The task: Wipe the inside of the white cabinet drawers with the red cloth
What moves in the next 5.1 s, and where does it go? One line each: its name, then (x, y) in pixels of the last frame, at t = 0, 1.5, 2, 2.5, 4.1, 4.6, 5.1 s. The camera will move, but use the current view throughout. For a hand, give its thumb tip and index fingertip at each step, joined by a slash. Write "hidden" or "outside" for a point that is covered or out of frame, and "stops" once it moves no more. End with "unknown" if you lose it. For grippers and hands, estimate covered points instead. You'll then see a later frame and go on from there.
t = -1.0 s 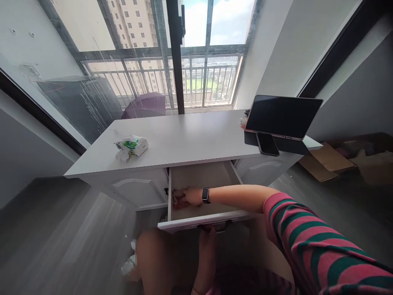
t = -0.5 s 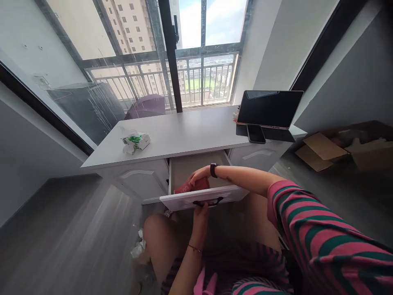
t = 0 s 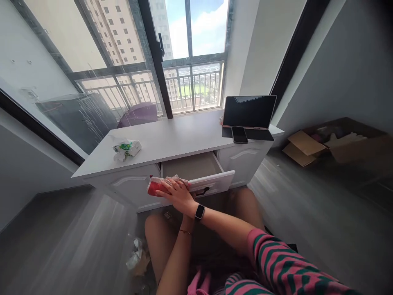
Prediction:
red cloth: (161, 188) hidden (178, 201) (203, 181) hidden hidden (211, 210)
white drawer with black handle: (196, 185) (195, 187) (195, 186) (193, 185) (190, 164) stops
left hand: (188, 185)/(190, 185) (196, 193)/(195, 193) (176, 216)/(174, 215) (198, 198)/(195, 189) (189, 167)/(188, 169) unknown

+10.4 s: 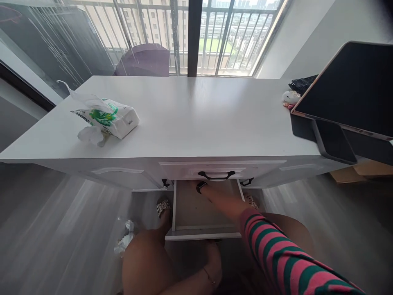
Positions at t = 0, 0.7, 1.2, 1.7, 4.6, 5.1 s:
red cloth: hidden hidden (177, 229) (212, 230) (271, 232) (261, 225)
white drawer with black handle: hidden hidden hidden (212, 226) (209, 204) (209, 185)

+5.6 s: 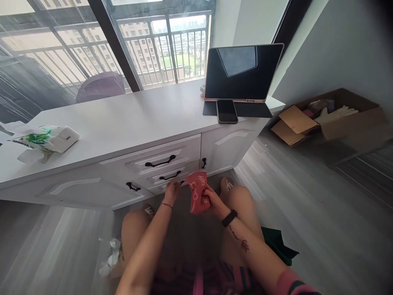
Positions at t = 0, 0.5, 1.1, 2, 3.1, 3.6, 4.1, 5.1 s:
red cloth: (198, 192) (171, 231) (169, 260) (171, 238) (220, 200) (229, 202) (245, 217) (169, 192)
white drawer with black handle: (159, 159) (159, 159) (159, 159) (159, 159) (158, 163) (162, 186) (166, 207) (167, 211)
left hand: (175, 176)/(176, 176) (174, 237)/(176, 225) (171, 258)/(172, 241) (176, 234)/(171, 225) (160, 164)/(160, 166) (163, 191)/(162, 192) (165, 216)/(165, 214) (165, 219)/(169, 217)
right hand: (201, 194)/(199, 186) (178, 246)/(184, 211) (181, 258)/(183, 249) (183, 234)/(184, 215) (226, 206)/(217, 199) (234, 206)/(230, 199) (251, 213)/(238, 206) (185, 195)/(172, 195)

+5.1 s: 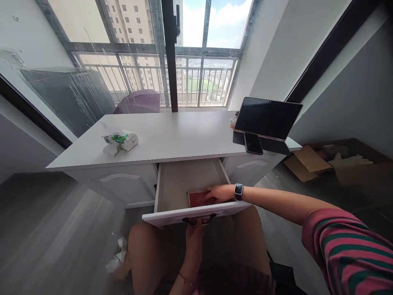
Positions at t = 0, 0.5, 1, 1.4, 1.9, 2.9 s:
red cloth: (200, 198) (190, 181) (182, 167) (185, 204) (169, 169) (210, 197)

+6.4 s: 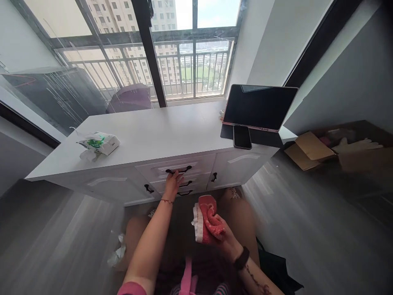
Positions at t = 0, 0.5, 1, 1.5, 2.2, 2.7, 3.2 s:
red cloth: hidden (203, 249) (187, 251) (192, 263) (183, 255) (194, 240) (207, 202)
left hand: (178, 171)/(176, 172) (195, 247)/(200, 240) (187, 256)/(184, 244) (189, 266)/(186, 249) (183, 258)/(182, 248) (194, 234)/(192, 230) (183, 187)/(182, 185)

